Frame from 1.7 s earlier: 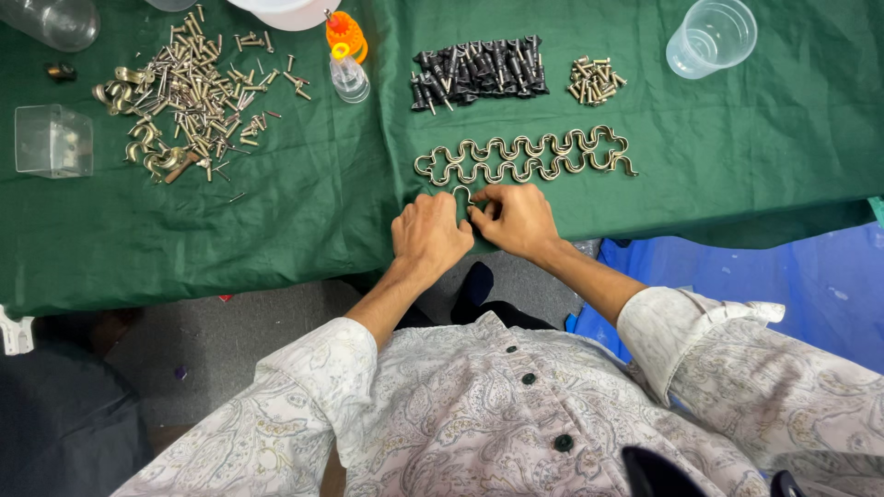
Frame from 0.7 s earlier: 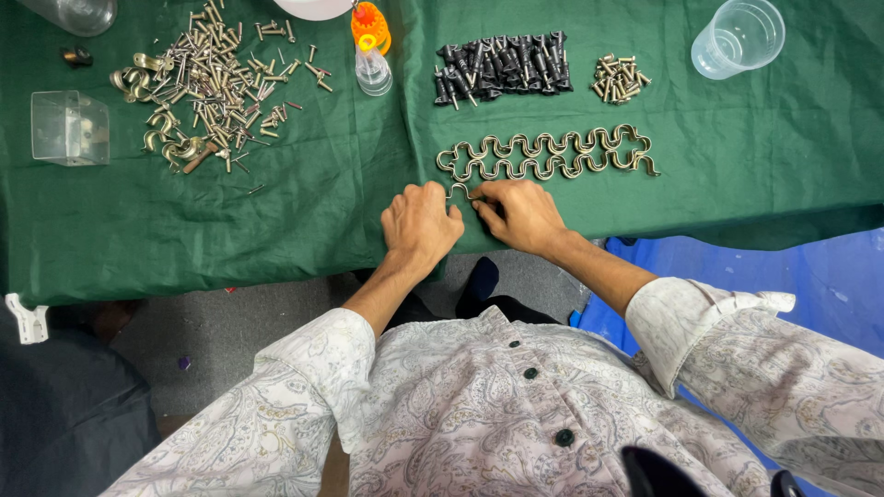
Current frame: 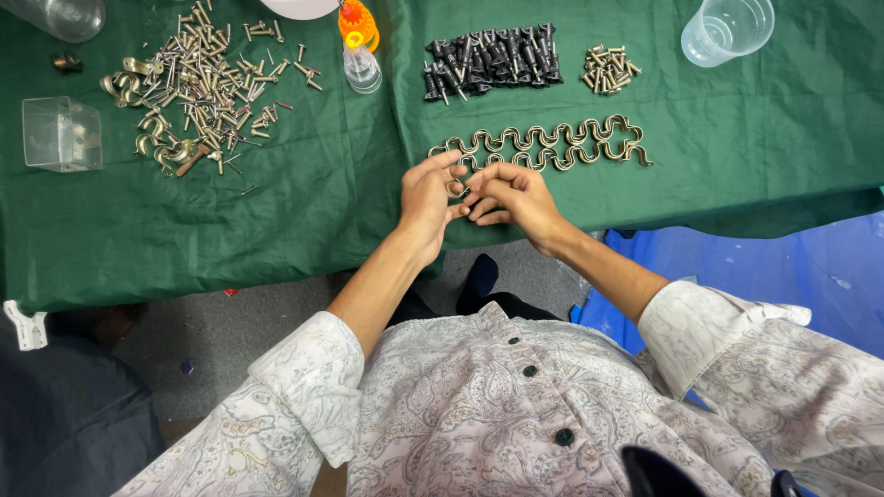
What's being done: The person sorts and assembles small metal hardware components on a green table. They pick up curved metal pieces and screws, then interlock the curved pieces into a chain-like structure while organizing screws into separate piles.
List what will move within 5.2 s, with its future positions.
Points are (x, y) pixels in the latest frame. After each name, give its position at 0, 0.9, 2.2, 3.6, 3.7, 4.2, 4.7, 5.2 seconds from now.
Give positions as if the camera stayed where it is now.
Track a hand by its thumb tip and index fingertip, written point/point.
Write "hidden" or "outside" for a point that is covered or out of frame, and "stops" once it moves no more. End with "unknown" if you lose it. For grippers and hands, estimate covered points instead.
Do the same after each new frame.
curved metal saddle clamp: (457, 186) (460, 190) (469, 211) hidden hidden hidden hidden hidden
curved metal saddle clamp: hidden hidden hidden hidden hidden hidden (335, 144) (397, 127)
left hand: (453, 173)/(461, 152) (444, 193)/(442, 169) (455, 208)/(449, 194) (246, 187)/(224, 173) (241, 184)/(217, 165) (252, 156)/(245, 132) (329, 163)/(302, 125) (367, 131)/(377, 128)
right hand: (483, 186)/(471, 187) (475, 210)/(472, 200) (463, 220)/(461, 196) (270, 196)/(267, 190) (271, 196)/(271, 187) (294, 156)/(294, 157) (351, 128)/(348, 130) (412, 136)/(406, 127)

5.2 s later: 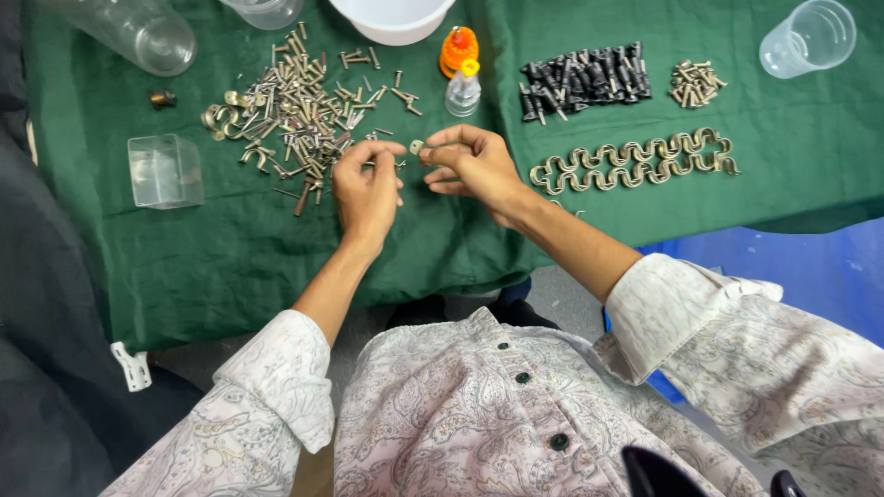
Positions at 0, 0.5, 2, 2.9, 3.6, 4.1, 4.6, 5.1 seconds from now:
curved metal saddle clamp: (418, 148) (519, 153) (525, 176) (522, 176) (522, 176) (522, 176) (522, 176) hidden
curved metal saddle clamp: hidden hidden hidden (501, 178) (545, 182) (539, 187) stops
left hand: (389, 154)/(399, 150) (484, 155)/(487, 173) (517, 191)/(507, 183) (493, 143)/(504, 134) (549, 187)/(533, 122) (541, 198)/(516, 168) (538, 197)/(514, 186) (537, 196)/(521, 181)
right hand: (434, 155)/(427, 147) (520, 161)/(512, 142) (536, 179)/(535, 169) (542, 165)/(537, 159) (556, 174)/(547, 167) (557, 182)/(552, 172) (551, 197)/(549, 176) (549, 190)/(542, 178)

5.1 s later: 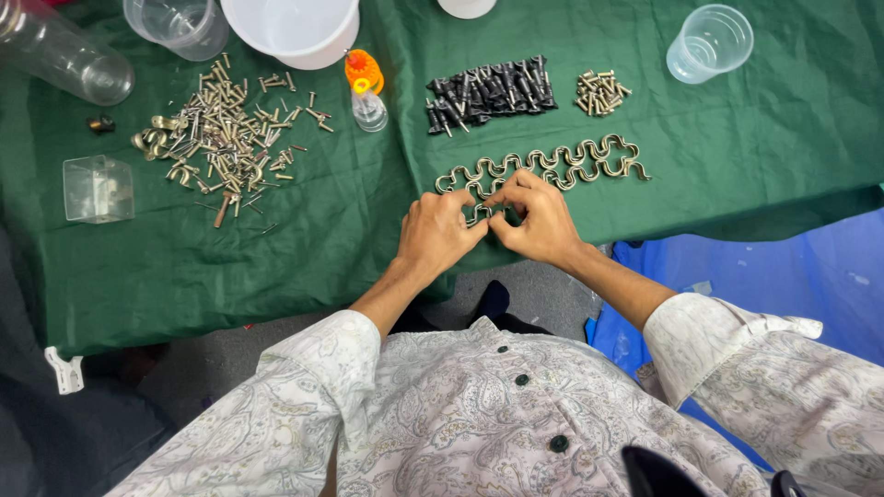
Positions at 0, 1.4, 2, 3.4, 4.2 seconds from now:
left hand: (486, 221)/(471, 205) (213, 176)/(180, 174) (179, 169)/(188, 181) (279, 163)/(290, 155) (380, 147)/(396, 165)
right hand: (497, 216)/(490, 203) (252, 195)/(239, 180) (195, 165)/(186, 140) (303, 160)/(303, 149) (389, 158)/(393, 154)

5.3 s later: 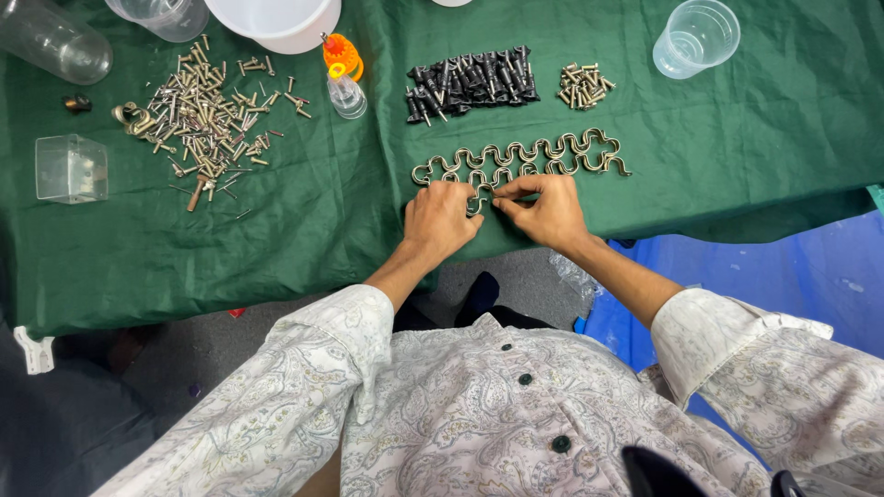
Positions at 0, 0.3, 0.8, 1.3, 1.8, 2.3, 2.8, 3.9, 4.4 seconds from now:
curved metal saddle clamp: hidden hidden hidden (461, 193) (474, 191) (496, 181) (498, 203) stops
left hand: (478, 219)/(470, 198) (478, 214)/(468, 198) (474, 210)/(469, 206) (481, 181)/(473, 181) (469, 177)/(489, 171) (475, 175)/(492, 155) (486, 209)/(489, 187) (474, 201)/(475, 194) (479, 207)/(471, 191)
right hand: (498, 200)/(497, 189) (498, 206)/(499, 195) (501, 209)/(499, 197) (506, 213)/(504, 191) (478, 196)/(484, 181) (507, 185)/(497, 172) (508, 216)/(502, 208) (511, 200)/(504, 192) (513, 198)/(511, 193)

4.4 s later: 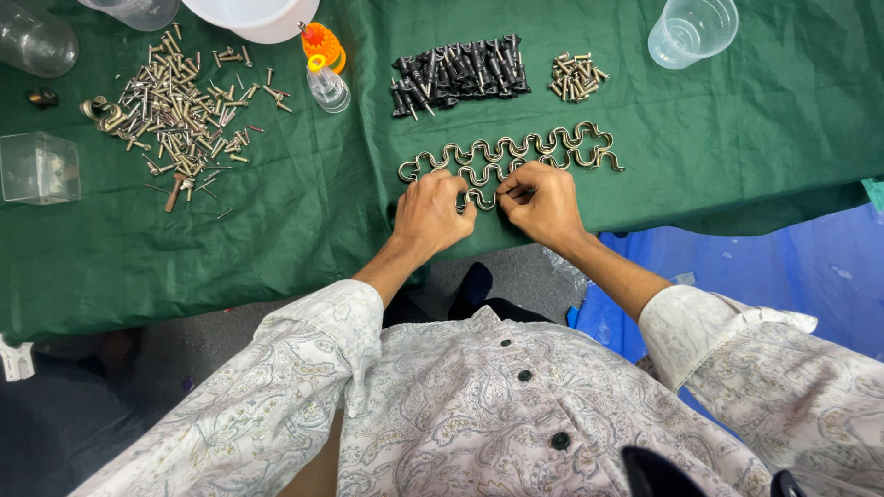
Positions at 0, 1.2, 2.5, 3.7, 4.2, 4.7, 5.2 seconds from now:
curved metal saddle clamp: (485, 203) hidden hidden hidden (508, 243) stops
curved metal saddle clamp: hidden (507, 176) (467, 182) (549, 236) stops
curved metal saddle clamp: hidden hidden hidden hidden (200, 143) (313, 130) (354, 130)
curved metal saddle clamp: hidden hidden hidden hidden (204, 137) (310, 132) (341, 126)
left hand: (471, 204)/(463, 188) (496, 201)/(482, 170) (471, 188)/(466, 179) (210, 140)/(187, 118) (229, 142)/(204, 124) (335, 126)/(318, 112) (341, 132)/(326, 113)
right hand: (506, 195)/(504, 190) (512, 184)/(516, 182) (471, 180)/(478, 179) (335, 228)/(311, 184) (340, 225)/(321, 180) (336, 168)/(338, 137) (358, 148)/(369, 138)

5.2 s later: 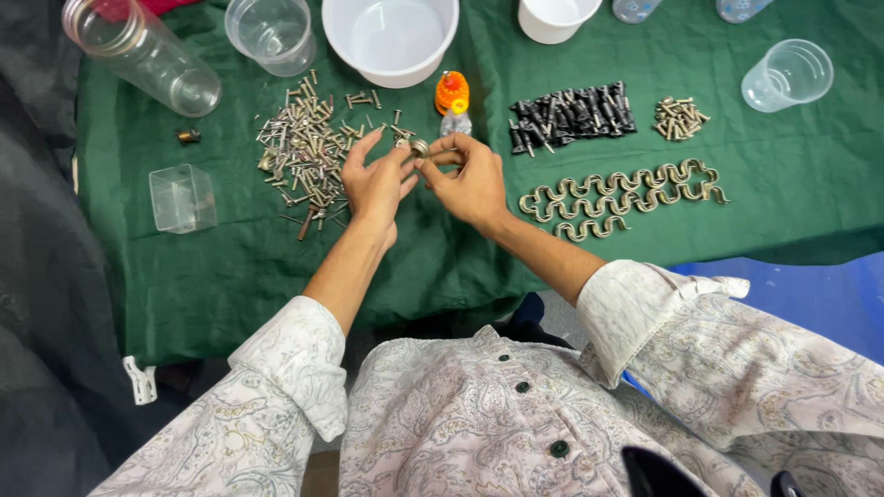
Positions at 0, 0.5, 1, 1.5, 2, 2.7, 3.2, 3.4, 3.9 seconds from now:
curved metal saddle clamp: (420, 146) (529, 143) (563, 205) (554, 212) (554, 210) (561, 211) (563, 216) (563, 216) hidden
curved metal saddle clamp: (402, 145) (466, 176) hidden hidden hidden hidden (556, 176) (555, 178) (566, 190)
left hand: (403, 150)/(388, 134) (458, 167)/(468, 143) (538, 189)/(538, 177) (535, 213)/(536, 196) (533, 214)/(532, 199) (541, 206)/(534, 192) (541, 167)/(547, 159) (550, 169)/(560, 169) (560, 194)/(553, 188)
right hand: (420, 163)/(428, 154) (518, 150)/(522, 151) (575, 205)/(559, 205) (568, 207)/(567, 203) (567, 207)/(567, 201) (574, 210)/(573, 195) (564, 195)/(570, 161) (566, 186)/(564, 163) (578, 198)/(579, 195)

